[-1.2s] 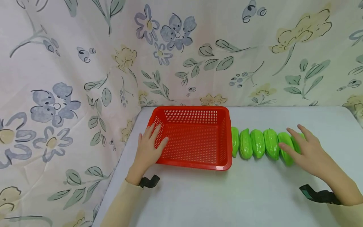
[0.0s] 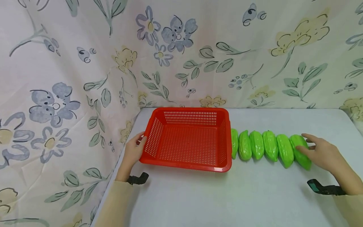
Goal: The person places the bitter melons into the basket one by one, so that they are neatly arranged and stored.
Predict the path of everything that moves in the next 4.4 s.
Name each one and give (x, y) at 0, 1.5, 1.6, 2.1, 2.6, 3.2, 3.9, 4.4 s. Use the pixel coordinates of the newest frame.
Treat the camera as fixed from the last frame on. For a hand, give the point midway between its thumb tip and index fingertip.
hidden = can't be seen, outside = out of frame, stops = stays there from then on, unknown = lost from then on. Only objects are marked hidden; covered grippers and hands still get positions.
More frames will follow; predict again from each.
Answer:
green bitter melon: (301, 152) (304, 147) (306, 145) (305, 142) (298, 141) (262, 133) (220, 129) (201, 127)
right hand: (302, 142) (309, 136) (311, 134) (311, 130) (304, 128) (267, 120) (221, 118) (201, 117)

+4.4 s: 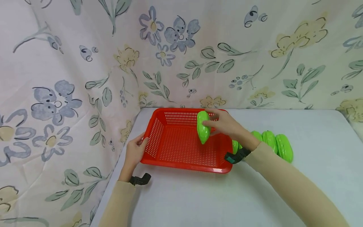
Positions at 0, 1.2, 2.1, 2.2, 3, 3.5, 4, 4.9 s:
green bitter melon: (203, 127) (169, 130) (165, 140) stops
right hand: (203, 117) (168, 121) (163, 133) (163, 133) (164, 133) (165, 132) (165, 128) (170, 124)

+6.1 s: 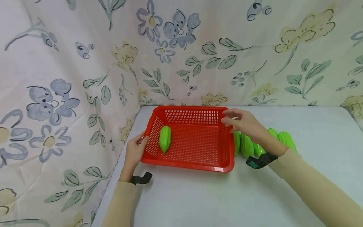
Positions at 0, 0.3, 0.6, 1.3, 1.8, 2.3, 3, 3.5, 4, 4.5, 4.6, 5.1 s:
green bitter melon: (288, 143) (288, 143) (288, 143) (288, 143) (288, 143) (288, 143) (288, 143) (290, 148) (290, 148) (291, 148) (292, 148) (299, 143)
right hand: (223, 117) (234, 116) (245, 117) (275, 121) (300, 121) (303, 121) (291, 135) (285, 136) (285, 136) (286, 136) (286, 136) (295, 130)

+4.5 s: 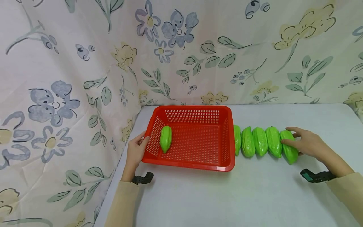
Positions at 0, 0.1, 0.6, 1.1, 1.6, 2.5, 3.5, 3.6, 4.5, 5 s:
green bitter melon: (289, 147) (290, 147) (297, 141) (302, 133) (308, 127) (301, 130) (261, 129) (257, 129) (222, 124) (206, 123)
right hand: (287, 135) (287, 135) (297, 128) (303, 120) (309, 113) (302, 116) (261, 117) (256, 117) (221, 112) (204, 111)

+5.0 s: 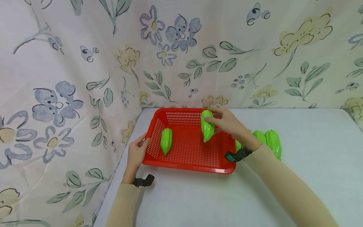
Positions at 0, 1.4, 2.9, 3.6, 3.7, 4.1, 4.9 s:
green bitter melon: (208, 125) (172, 126) (176, 141) stops
right hand: (205, 113) (169, 116) (173, 134) (174, 131) (174, 129) (174, 122) (183, 122)

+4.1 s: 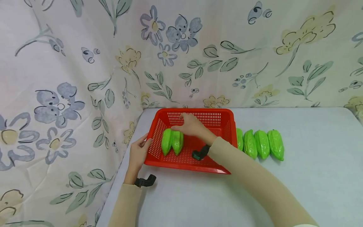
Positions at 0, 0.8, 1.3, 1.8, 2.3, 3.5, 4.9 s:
right hand: (175, 122) (184, 122) (198, 122) (215, 121) (237, 119) (281, 120) (277, 130)

